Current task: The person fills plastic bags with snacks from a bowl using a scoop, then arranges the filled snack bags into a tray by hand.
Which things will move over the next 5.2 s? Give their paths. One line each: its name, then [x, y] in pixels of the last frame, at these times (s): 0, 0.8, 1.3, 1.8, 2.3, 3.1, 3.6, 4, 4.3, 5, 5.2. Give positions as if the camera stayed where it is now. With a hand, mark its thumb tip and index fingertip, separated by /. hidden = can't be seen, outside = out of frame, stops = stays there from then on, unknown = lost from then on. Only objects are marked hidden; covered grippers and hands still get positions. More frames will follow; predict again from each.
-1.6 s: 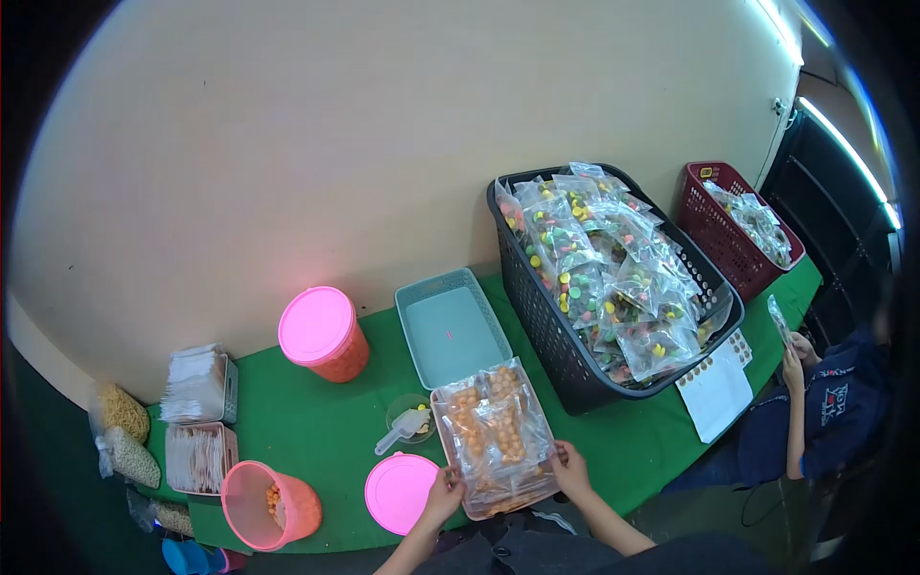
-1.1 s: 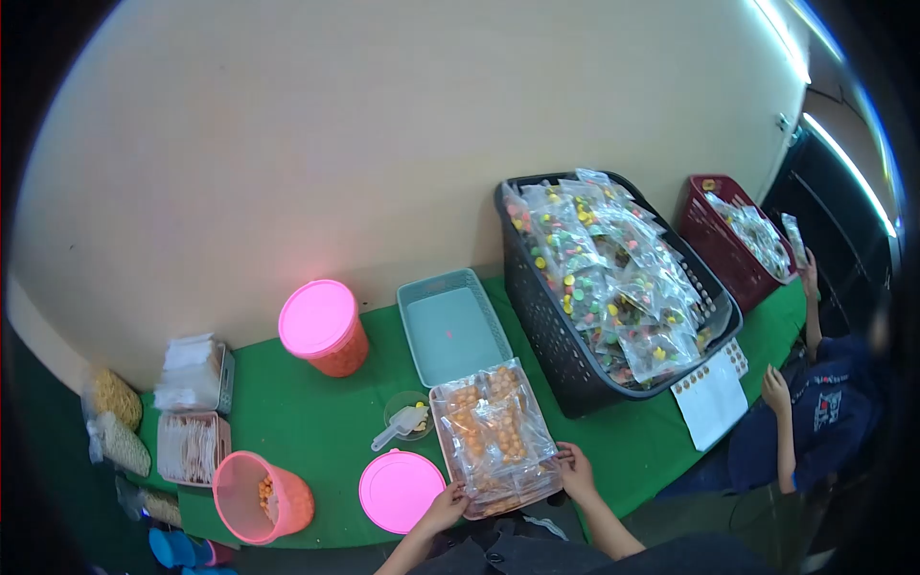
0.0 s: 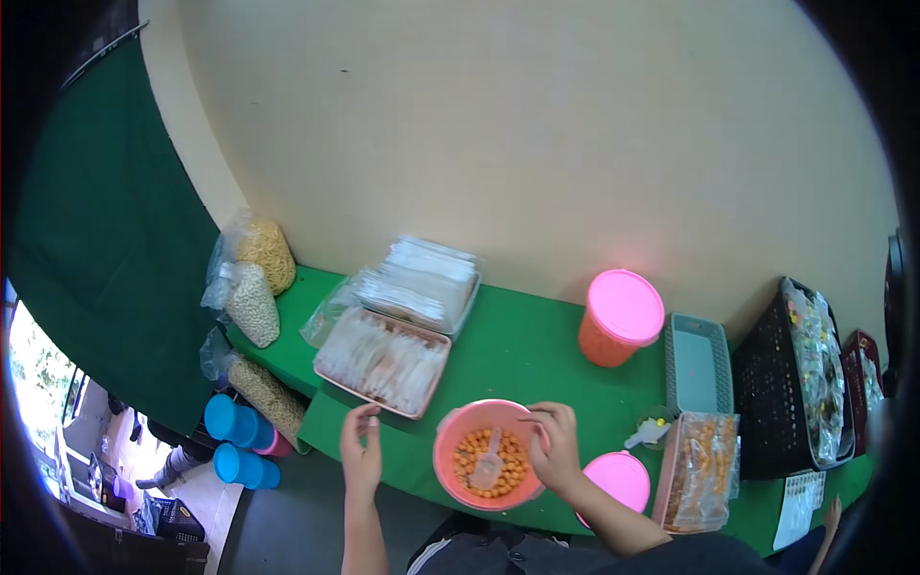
clear zip snack bag: hidden [372, 361] [388, 355] [518, 436] [625, 498] [424, 448] [403, 451] [401, 453] [377, 442] [332, 419] [320, 405]
left hand: [375, 422]/[373, 408] [359, 380]/[352, 360] [359, 378]/[351, 365] [517, 429]/[505, 384] [620, 507]/[628, 494] [431, 461]/[420, 464] [427, 478]/[420, 453] [416, 465]/[404, 435] [382, 447]/[376, 415] [301, 396]/[316, 373] [301, 385]/[302, 360]
right hand: [540, 430]/[532, 415] [389, 375]/[390, 371] [414, 367]/[411, 362] [571, 476]/[564, 470] [639, 512]/[625, 506] [453, 465]/[450, 451] [422, 463]/[427, 449] [412, 456]/[430, 429] [374, 475]/[405, 415] [457, 423]/[447, 421] [483, 444]/[481, 439]

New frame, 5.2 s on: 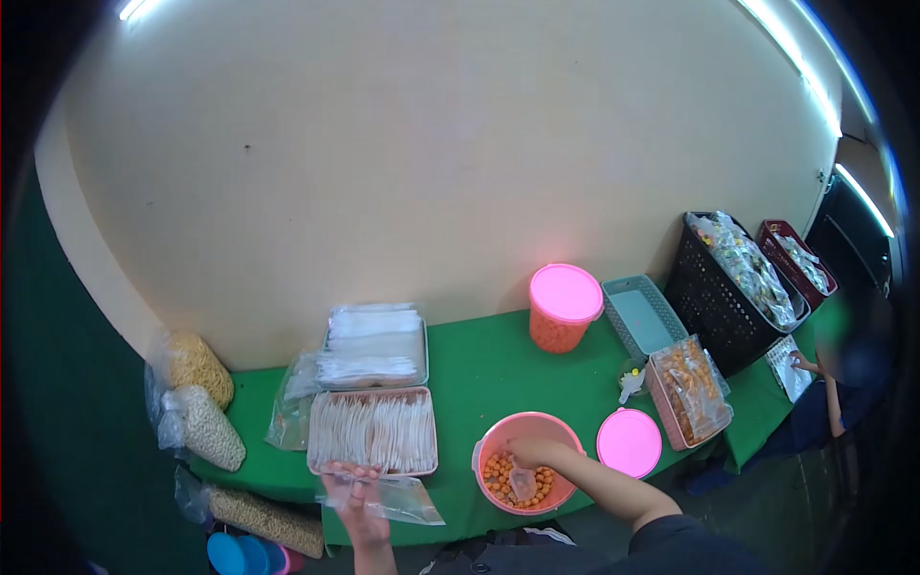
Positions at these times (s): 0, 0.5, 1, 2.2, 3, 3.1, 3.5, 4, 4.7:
translucent plastic scoop: [523, 480] [515, 462] [532, 477] [553, 457] [565, 437] [569, 437] [610, 408] [557, 434] [514, 483]
clear zip snack bag: [385, 497] [404, 508] [468, 496] [470, 470] [540, 460] [546, 460] [574, 438] [507, 467] [450, 470]
left hand: [360, 488]/[337, 464] [398, 491]/[376, 471] [492, 482]/[471, 470] [489, 478]/[479, 449] [553, 474]/[537, 434] [560, 472]/[542, 434] [588, 449]/[575, 409] [482, 464]/[455, 430] [436, 458]/[423, 431]
right hand: [511, 461]/[505, 458] [529, 462]/[529, 457] [526, 493]/[530, 492] [575, 455]/[571, 453] [590, 424]/[583, 405] [593, 421]/[585, 406] [634, 395]/[624, 380] [575, 417]/[566, 413] [522, 456]/[512, 454]

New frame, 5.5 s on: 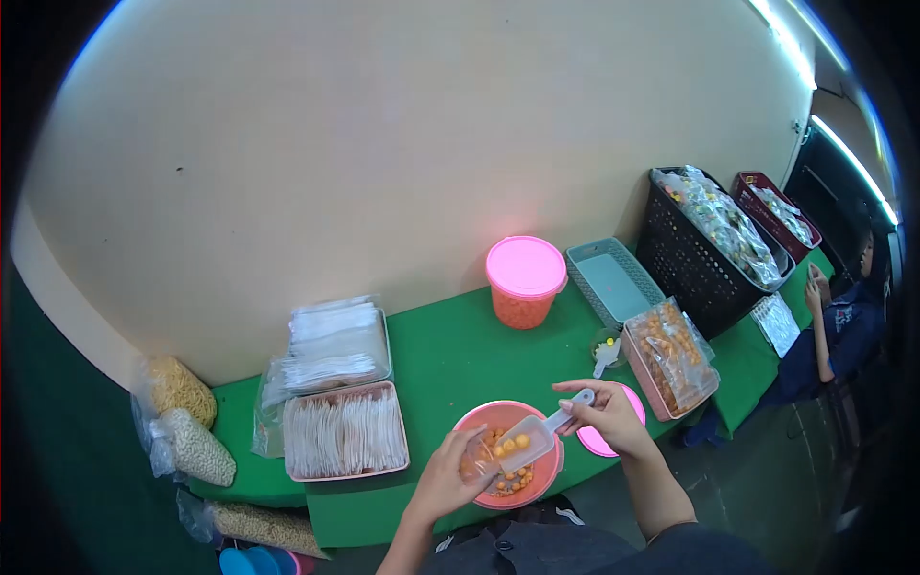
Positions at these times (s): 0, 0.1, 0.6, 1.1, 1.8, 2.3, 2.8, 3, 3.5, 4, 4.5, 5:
translucent plastic scoop: [532, 436] [538, 441] [541, 411] [507, 478] hidden hidden hidden hidden [522, 460] stops
clear zip snack bag: [482, 457] [490, 463] [444, 437] [437, 468] [495, 483] [495, 455] [576, 436] [601, 405] [660, 370] [660, 353] [651, 286] [596, 285]
left hand: [496, 471]/[483, 430] [507, 479]/[499, 434] [448, 441]/[439, 421] [409, 448]/[416, 437] [472, 453]/[478, 450] [511, 478]/[496, 434] [561, 428]/[562, 421] [598, 424]/[589, 405] [658, 374]/[649, 370] [668, 353]/[657, 349] [661, 343]/[646, 334] [648, 346]/[644, 348]
right hand: [567, 406]/[556, 392] [568, 414]/[560, 396] [583, 395]/[581, 378] [509, 452]/[509, 436] [504, 451]/[494, 446] [507, 470]/[503, 438] [596, 404]/[581, 395] [627, 379]/[609, 373] [670, 353]/[661, 348] [670, 349]/[661, 346] [670, 297]/[664, 292] [605, 288]/[606, 286]

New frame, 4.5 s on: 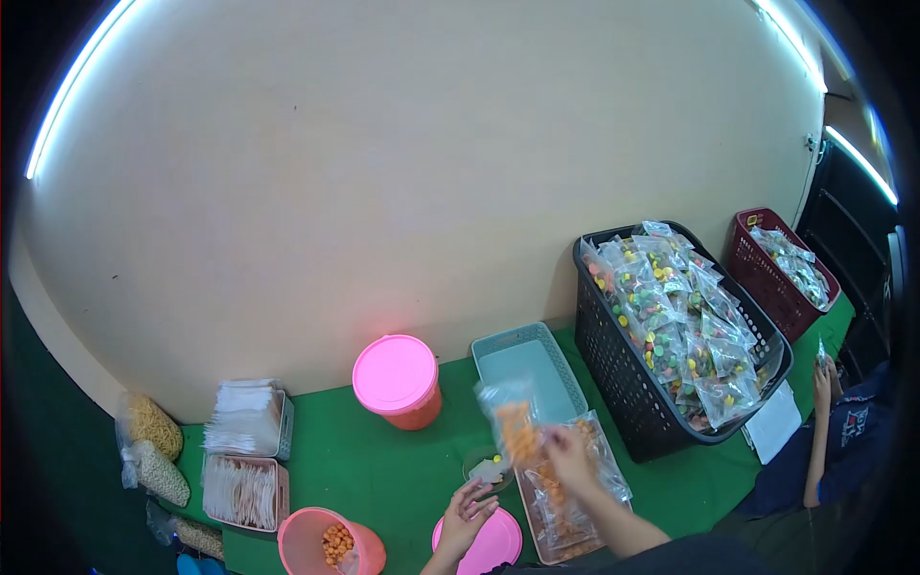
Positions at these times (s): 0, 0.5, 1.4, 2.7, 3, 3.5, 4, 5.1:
clear zip snack bag: [515, 424] [506, 383] [503, 376] stops
bunch of filled snack bags: hidden hidden [575, 480] [501, 432] [515, 359] [526, 368] stops
left hand: [492, 505]/[482, 487] [477, 503]/[487, 497] [555, 506]/[544, 496] [509, 448]/[511, 441] [513, 384]/[532, 358] [513, 441]/[509, 415] [545, 464]/[528, 438] [538, 452]/[517, 426]
right hand: [541, 439]/[538, 430] [518, 387]/[522, 383] [587, 484]/[607, 449] [520, 453]/[509, 416] [523, 391]/[528, 371] [534, 363]/[551, 342] [549, 368]/[551, 351] [585, 432]/[586, 411]

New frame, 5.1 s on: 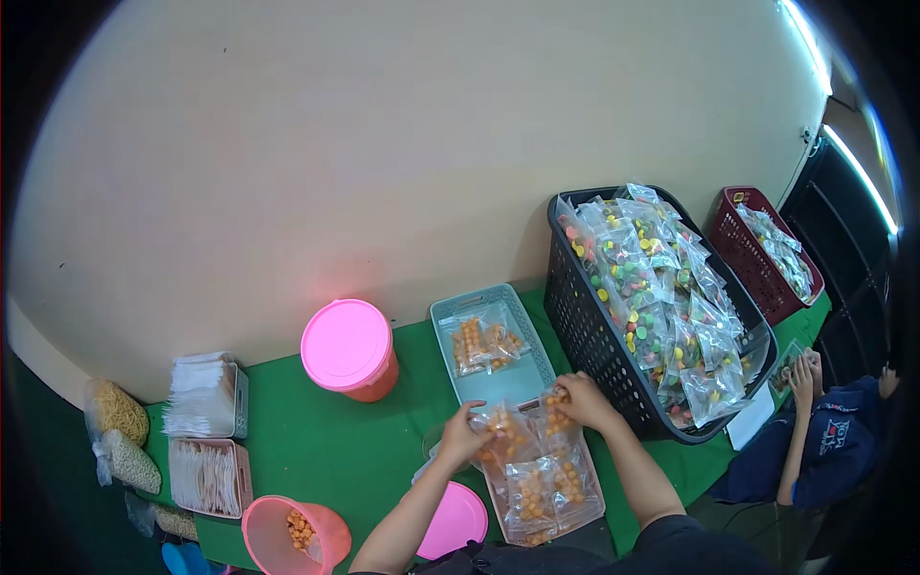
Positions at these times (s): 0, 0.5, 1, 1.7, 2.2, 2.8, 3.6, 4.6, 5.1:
stack of filled snack bags: [515, 431] [419, 410] [420, 440] [360, 452] [363, 457] [376, 461] [388, 436] [483, 329] [481, 330]
bunch of filled snack bags: [548, 492] [549, 492] [543, 497] [500, 339] [485, 332] [483, 331] [477, 335] hidden hidden
left hand: [504, 436]/[480, 405] [403, 410]/[386, 390] [393, 438]/[385, 428] [329, 456]/[324, 447] [333, 465]/[327, 454] [347, 466]/[342, 460] [356, 454]/[368, 441] [438, 456]/[438, 444] [433, 455]/[434, 446]
right hand: [555, 415]/[556, 391] [549, 475]/[537, 442] [542, 499]/[530, 468] [518, 337]/[514, 335] [482, 336]/[483, 337] [455, 360]/[458, 336] [453, 360]/[438, 348] [511, 308]/[514, 297] [527, 292]/[527, 281]

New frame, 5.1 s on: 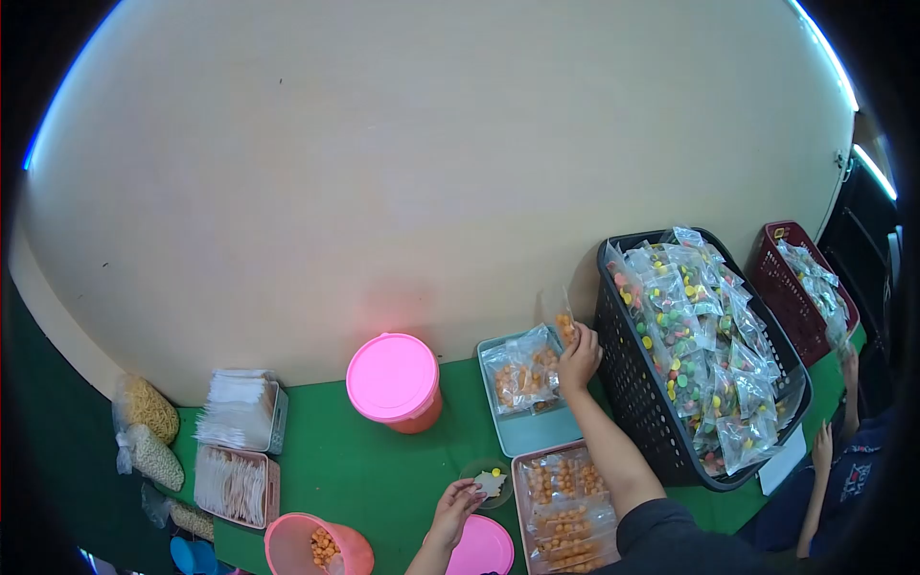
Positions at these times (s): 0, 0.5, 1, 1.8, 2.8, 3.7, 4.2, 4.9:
filled clear snack bag: [552, 480] [552, 480] [552, 480] [552, 480] [552, 480] [562, 473] [545, 395] [518, 418]
left hand: [469, 491]/[471, 482] [462, 497]/[466, 489] [459, 497]/[462, 490] [454, 500]/[460, 492] [507, 508]/[507, 497] [538, 492]/[537, 487] [512, 441]/[500, 423] [496, 459]/[491, 446]
right hand: [574, 337]/[575, 327] [519, 372]/[520, 355] [508, 391]/[503, 371] [541, 368]/[552, 346] [596, 496]/[591, 464] [623, 489]/[637, 467] [543, 411]/[555, 384] [526, 423]/[536, 412]

